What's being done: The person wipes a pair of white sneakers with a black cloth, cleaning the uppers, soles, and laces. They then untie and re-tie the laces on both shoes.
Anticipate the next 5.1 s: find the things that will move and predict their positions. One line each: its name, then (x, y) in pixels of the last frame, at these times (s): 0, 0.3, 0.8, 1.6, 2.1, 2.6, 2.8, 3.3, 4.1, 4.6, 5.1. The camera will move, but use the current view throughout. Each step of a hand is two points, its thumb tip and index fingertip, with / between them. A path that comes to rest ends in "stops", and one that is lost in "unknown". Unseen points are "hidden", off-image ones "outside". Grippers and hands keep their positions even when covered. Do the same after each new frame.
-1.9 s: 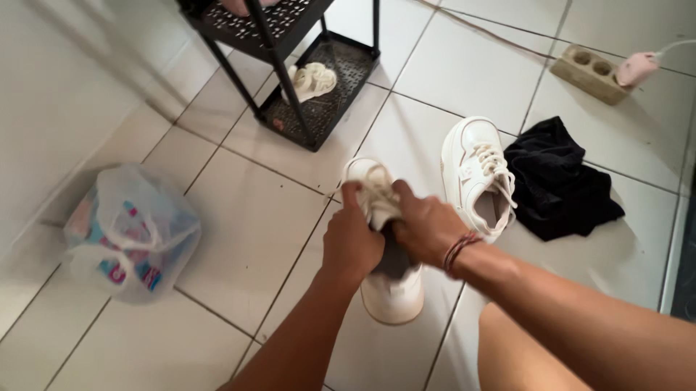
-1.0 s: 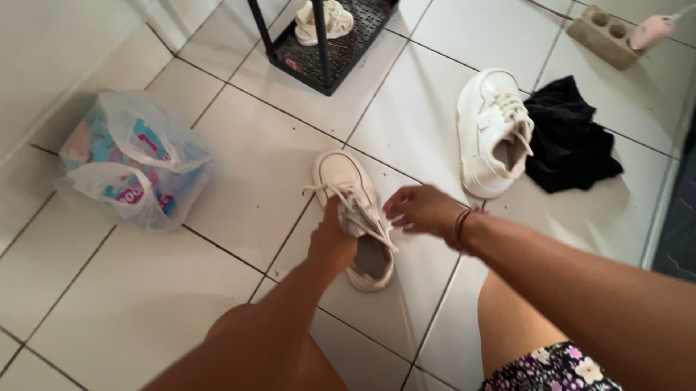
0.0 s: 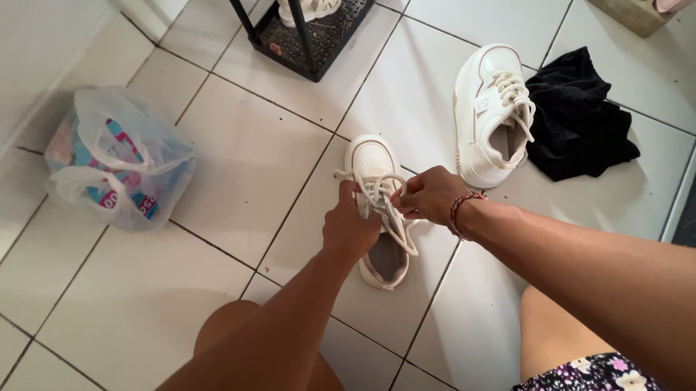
white sneaker: (377, 211) (379, 213) (398, 227) (664, 99) outside outside outside (574, 37) (393, 138) (437, 151) (489, 164)
left hand: (379, 215)/(359, 189) (375, 218)/(355, 191) (363, 209)/(365, 182) (652, 181)/(547, 67) (446, 143)/(402, 225) unknown
right hand: (396, 202)/(398, 206) (393, 167)/(392, 182) (427, 141)/(422, 151) (660, 89)/(585, 1) (655, 138)/outside unknown

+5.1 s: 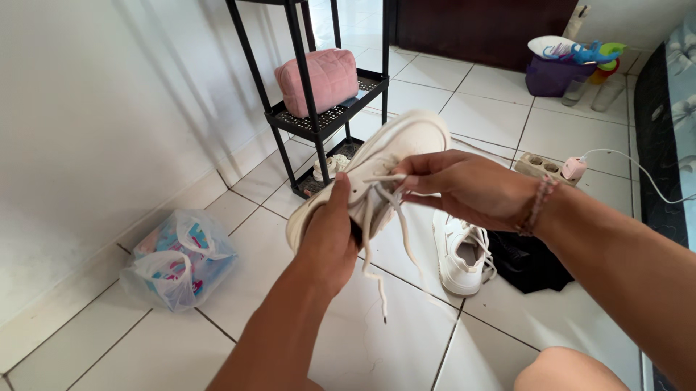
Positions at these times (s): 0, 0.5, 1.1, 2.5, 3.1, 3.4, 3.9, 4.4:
white sneaker: (364, 182) (378, 177) (354, 208) (364, 191) (391, 185) (418, 169) (415, 172) (429, 189)
left hand: (340, 173)/(373, 180) (337, 178)/(377, 178) (346, 197)/(364, 210) (362, 178)/(377, 186) (351, 176)/(374, 171) (368, 176)/(390, 175) (369, 167)/(366, 203) (442, 186)/(424, 181)
right hand: (403, 176)/(383, 181) (418, 138)/(432, 172) (417, 155)/(410, 202) (394, 182)/(402, 178) (444, 153)/(438, 166) (428, 158)/(422, 176) (414, 184)/(458, 156) (447, 189)/(470, 165)

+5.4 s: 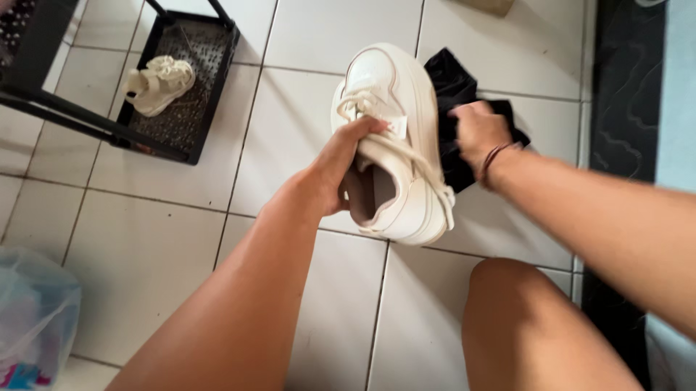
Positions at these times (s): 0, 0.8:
white sneaker: (391, 147) (445, 96)
black cloth: (462, 117) (614, 13)
left hand: (381, 125)/(379, 144) (423, 63)/(444, 84)
right hand: (455, 111)/(441, 120) (474, 48)/(430, 104)

